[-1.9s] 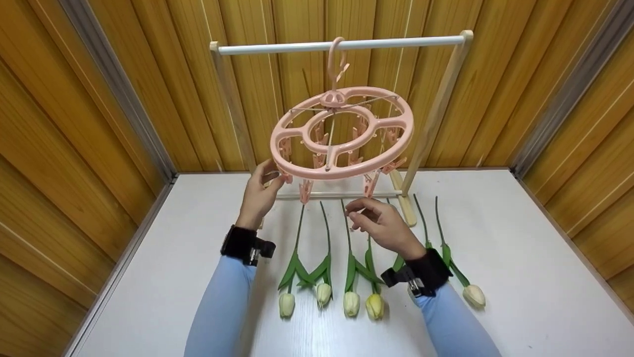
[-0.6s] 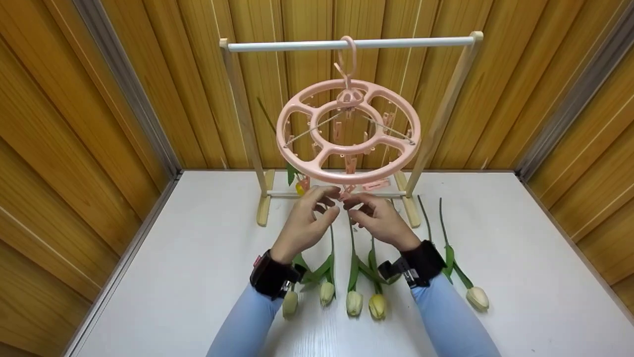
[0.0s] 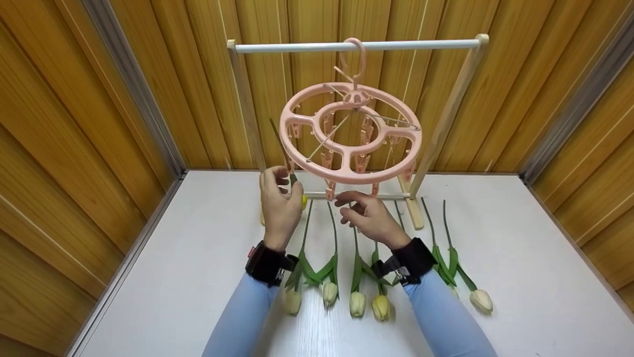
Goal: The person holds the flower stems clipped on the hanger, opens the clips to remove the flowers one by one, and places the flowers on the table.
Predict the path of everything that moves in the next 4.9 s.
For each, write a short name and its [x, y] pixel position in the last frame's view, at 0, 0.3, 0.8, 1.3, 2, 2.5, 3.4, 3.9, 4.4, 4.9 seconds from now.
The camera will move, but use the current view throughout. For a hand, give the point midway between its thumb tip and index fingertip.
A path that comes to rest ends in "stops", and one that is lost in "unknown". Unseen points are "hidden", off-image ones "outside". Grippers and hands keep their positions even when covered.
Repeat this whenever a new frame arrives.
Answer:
bright yellow tulip: [290, 173] [288, 167] [296, 165] [299, 182] [310, 192] [314, 197] [322, 203] [322, 208] [319, 211] [317, 214]
left hand: [298, 180] [293, 167] [307, 164] [308, 176] [322, 187] [326, 193] [335, 202] [335, 211] [330, 222] [326, 223]
right hand: [343, 208] [343, 205] [347, 204] [346, 206] [344, 208] [338, 199] [331, 186] [331, 190] stops

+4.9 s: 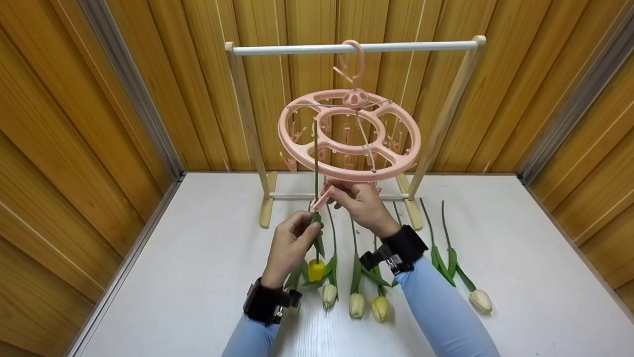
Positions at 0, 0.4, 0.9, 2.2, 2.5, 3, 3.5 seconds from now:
bright yellow tulip: [316, 215] [316, 216] [317, 216] [315, 215] [311, 216] [301, 215] [288, 216]
left hand: [326, 225] [326, 225] [326, 225] [324, 226] [321, 226] [312, 225] [298, 226]

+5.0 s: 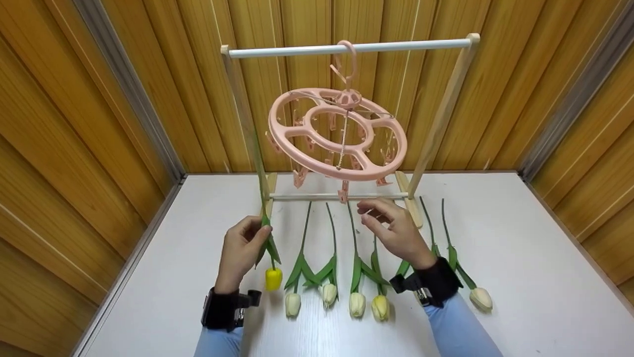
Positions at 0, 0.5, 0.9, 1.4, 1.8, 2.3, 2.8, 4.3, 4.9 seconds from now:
bright yellow tulip: [266, 219] [264, 222] [265, 224] [267, 229] [270, 235] [272, 243] [273, 249] [273, 259] [273, 260]
left hand: [276, 227] [274, 229] [274, 233] [276, 238] [278, 244] [278, 250] [275, 257] [273, 263] [275, 244]
right hand: [365, 215] [359, 226] [355, 230] [352, 232] [348, 236] [342, 241] [339, 244] [342, 246] [366, 236]

